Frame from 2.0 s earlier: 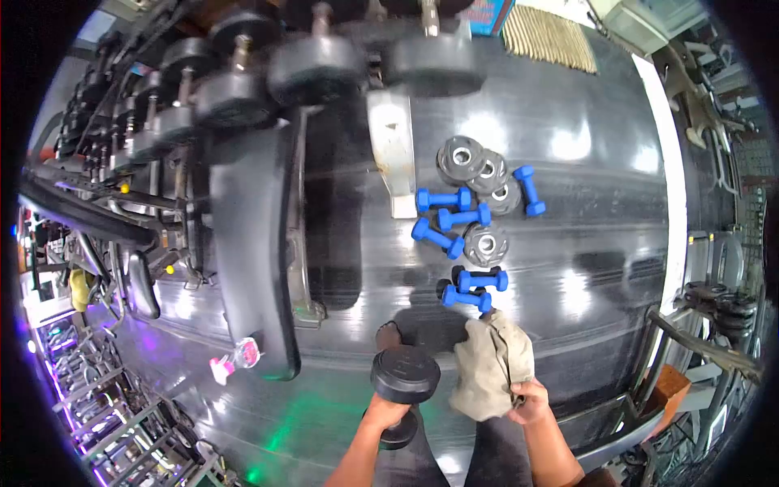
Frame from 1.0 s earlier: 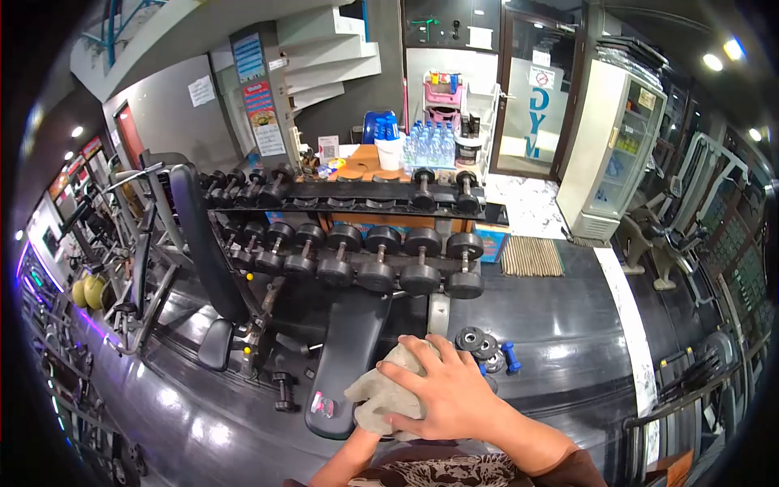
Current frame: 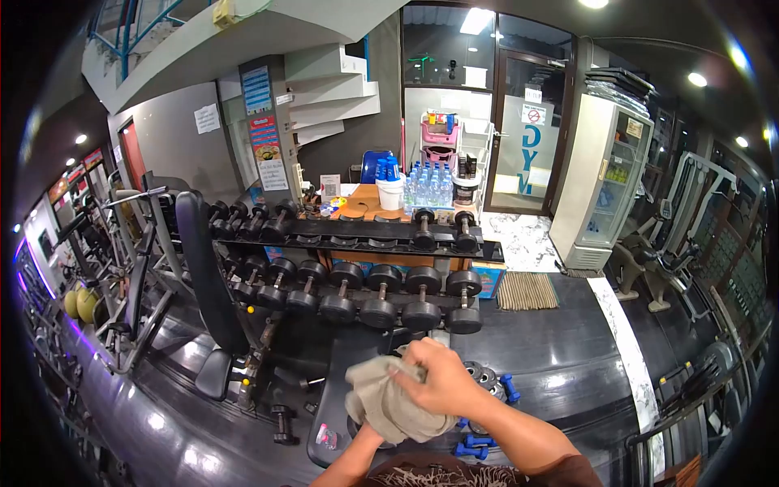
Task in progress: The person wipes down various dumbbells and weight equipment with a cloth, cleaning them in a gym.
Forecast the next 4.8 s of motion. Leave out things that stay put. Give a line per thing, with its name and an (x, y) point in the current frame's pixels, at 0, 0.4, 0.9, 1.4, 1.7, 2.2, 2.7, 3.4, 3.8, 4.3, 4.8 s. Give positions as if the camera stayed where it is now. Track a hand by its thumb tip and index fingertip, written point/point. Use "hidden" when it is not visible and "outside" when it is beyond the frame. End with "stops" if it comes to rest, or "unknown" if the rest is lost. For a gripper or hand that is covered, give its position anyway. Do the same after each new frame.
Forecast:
beige cleaning cloth: (392, 397) (398, 347) (362, 349) (343, 329) (389, 313) (371, 352) (331, 338) (397, 388) (389, 341) (418, 274) (435, 279)
black round-head dumbbell: (371, 426) (371, 407) (354, 397) (350, 383) (344, 366) (300, 363) (294, 369) (312, 350) (343, 299) (366, 261) (370, 272)
left hand: (420, 392)/(416, 361) (403, 408)/(393, 366) (385, 389)/(376, 352) (370, 363)/(362, 329) (321, 344)/(347, 333) (301, 358)/(309, 366) (256, 365)/(271, 376) (314, 324)/(318, 329) (343, 268)/(347, 276) (360, 246)/(364, 253) (378, 264)/(374, 269)
right hand: (394, 382)/(404, 370) (416, 352)/(428, 323) (353, 394)/(381, 387) (366, 337)/(360, 338) (422, 299)/(407, 310) (364, 416)/(394, 419) (403, 334)/(357, 343) (373, 316)/(354, 347) (393, 274)/(360, 291) (394, 234)/(387, 260) (436, 256)/(430, 264)

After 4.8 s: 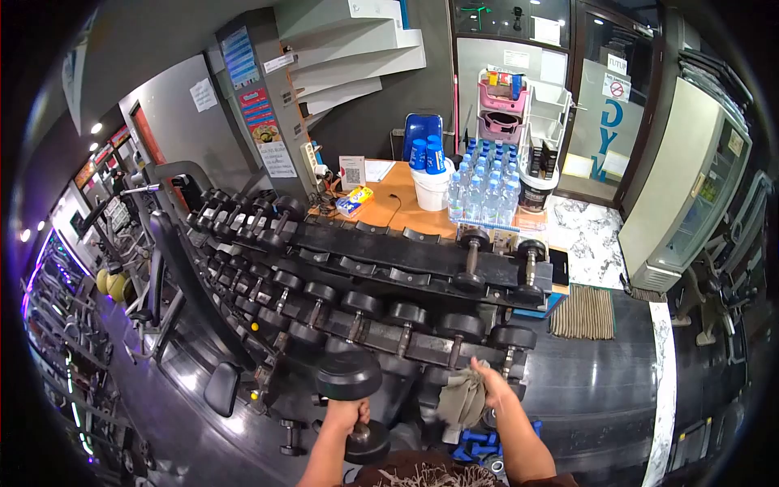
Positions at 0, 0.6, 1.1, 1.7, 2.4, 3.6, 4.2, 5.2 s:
beige cleaning cloth: (461, 401) (415, 309) (394, 269) (395, 224) (408, 225) (426, 246) (419, 274) (470, 303)
black round-head dumbbell: (354, 408) (350, 356) (331, 372) (330, 371) (337, 363) (327, 355) (366, 302) (416, 254)
left hand: (370, 392)/(361, 402) (360, 341)/(358, 343) (338, 356)/(340, 369) (336, 358)/(337, 367) (345, 347)/(346, 357) (336, 338)/(334, 343) (377, 284)/(373, 288) (428, 238)/(421, 245)
right hand: (473, 360)/(461, 370) (419, 291)/(420, 282) (403, 278)/(398, 268) (403, 224)/(403, 213) (414, 230)/(411, 224) (421, 253)/(417, 245) (422, 266)/(419, 264) (472, 297)/(469, 298)

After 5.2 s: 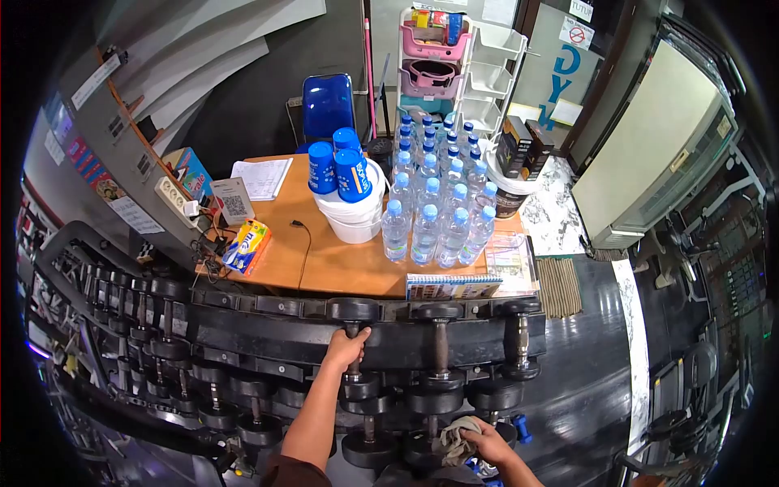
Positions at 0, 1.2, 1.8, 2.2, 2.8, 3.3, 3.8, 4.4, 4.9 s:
beige cleaning cloth: (459, 440) outside outside outside hidden hidden hidden hidden outside
left hand: (368, 330)/(361, 341) outside/(351, 476) outside outside unknown
right hand: (460, 432)/(455, 427) outside outside outside unknown

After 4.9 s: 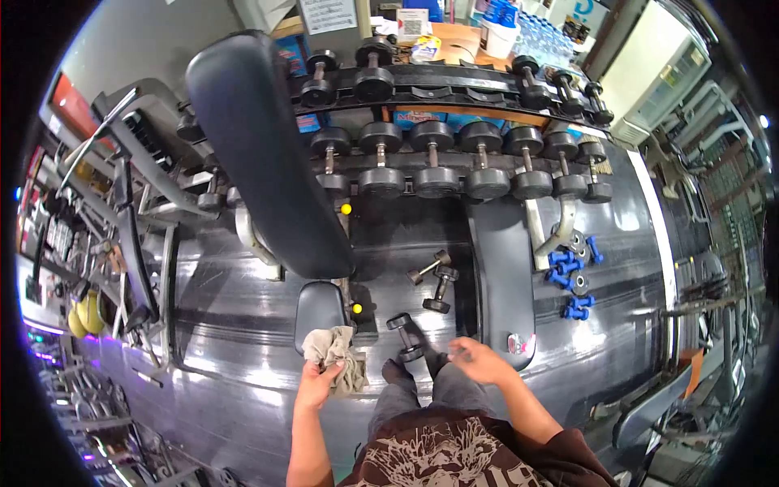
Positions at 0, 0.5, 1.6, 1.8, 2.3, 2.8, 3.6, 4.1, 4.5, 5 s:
beige cleaning cloth: (333, 356) (395, 313) (401, 316) (403, 320) (392, 335) (362, 284) (533, 284) (589, 285) (563, 261) (502, 249)
black round-head dumbbell: (441, 290) (441, 290) (442, 288) (444, 292) (434, 325) (439, 321) (510, 303) (520, 288) (533, 299) (522, 301)
left hand: (342, 363)/(338, 346) (402, 316)/(398, 304) (404, 319)/(401, 315) (404, 323)/(401, 319) (388, 337)/(387, 330) (369, 308)/(362, 276) (529, 315)/(513, 298) (581, 312)/(577, 292) (569, 284)/(570, 262) (508, 264)/(503, 253)
right hand: (450, 357)/(450, 344) (465, 299)/(466, 298) (436, 276)/(437, 280) (437, 284)/(438, 286) (426, 322)/(428, 325) (431, 327)/(418, 307) (490, 317)/(477, 287) (529, 303)/(516, 277) (523, 304)/(510, 284) (521, 308)/(511, 296)

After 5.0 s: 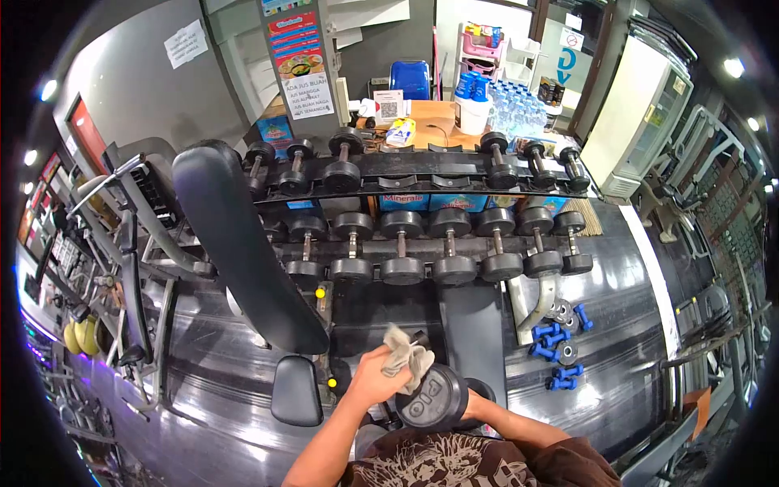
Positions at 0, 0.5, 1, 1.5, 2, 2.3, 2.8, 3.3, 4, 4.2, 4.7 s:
beige cleaning cloth: (408, 357) (376, 388) (412, 294) (442, 378) (451, 371) (357, 329) (320, 258) (374, 190) (460, 170) (453, 174) (478, 149)
black round-head dumbbell: (439, 399) (455, 373) (595, 377) (627, 428) (591, 407) (532, 264) (488, 155) (502, 85) (520, 74) stops
left hand: (411, 371)/(410, 360) (374, 412)/(367, 388) (394, 326)/(414, 281) (485, 393)/(501, 335) (458, 397)/(469, 383) (348, 333)/(359, 324) (309, 249)/(322, 245) (381, 192)/(382, 190) (458, 175)/(463, 170) (448, 181)/(453, 176) (467, 153)/(469, 152)
right hand: (432, 407)/(427, 395) (448, 386)/(444, 379) (664, 367)/(634, 372) (685, 418)/(654, 427) (674, 420)/(640, 425) (647, 328)/(614, 348) (597, 213)/(572, 253) (555, 90)/(552, 126) (538, 70)/(530, 70) (544, 73)/(538, 77) (540, 68)/(535, 78)

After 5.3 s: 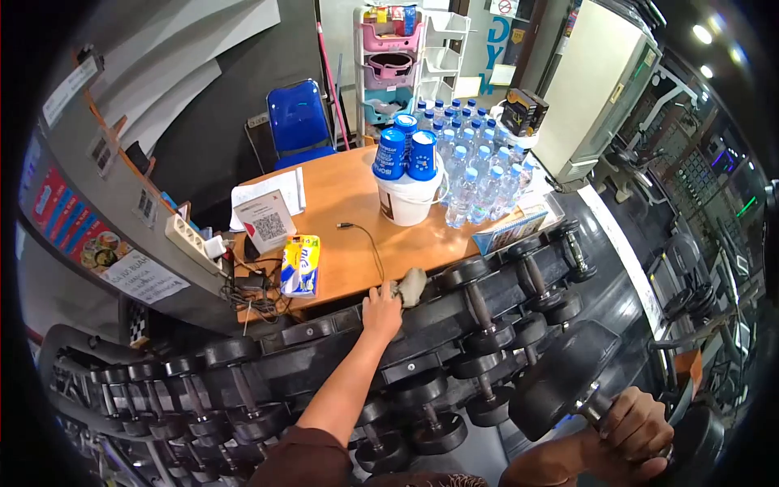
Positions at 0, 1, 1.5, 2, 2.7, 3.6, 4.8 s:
beige cleaning cloth: (409, 287) (353, 342) (341, 345) (331, 356) outside outside outside
black round-head dumbbell: (605, 412) (418, 346) (398, 341) (398, 339) (400, 332) (400, 332) hidden
left hand: (393, 309)/(392, 303) (341, 374)/(339, 364) (333, 366)/(322, 342) (322, 368)/(317, 353) outside outside outside
right hand: (661, 463)/(634, 459) (398, 335)/(408, 344) (378, 327)/(384, 334) (372, 323)/(386, 332) (408, 479)/(412, 472) outside outside

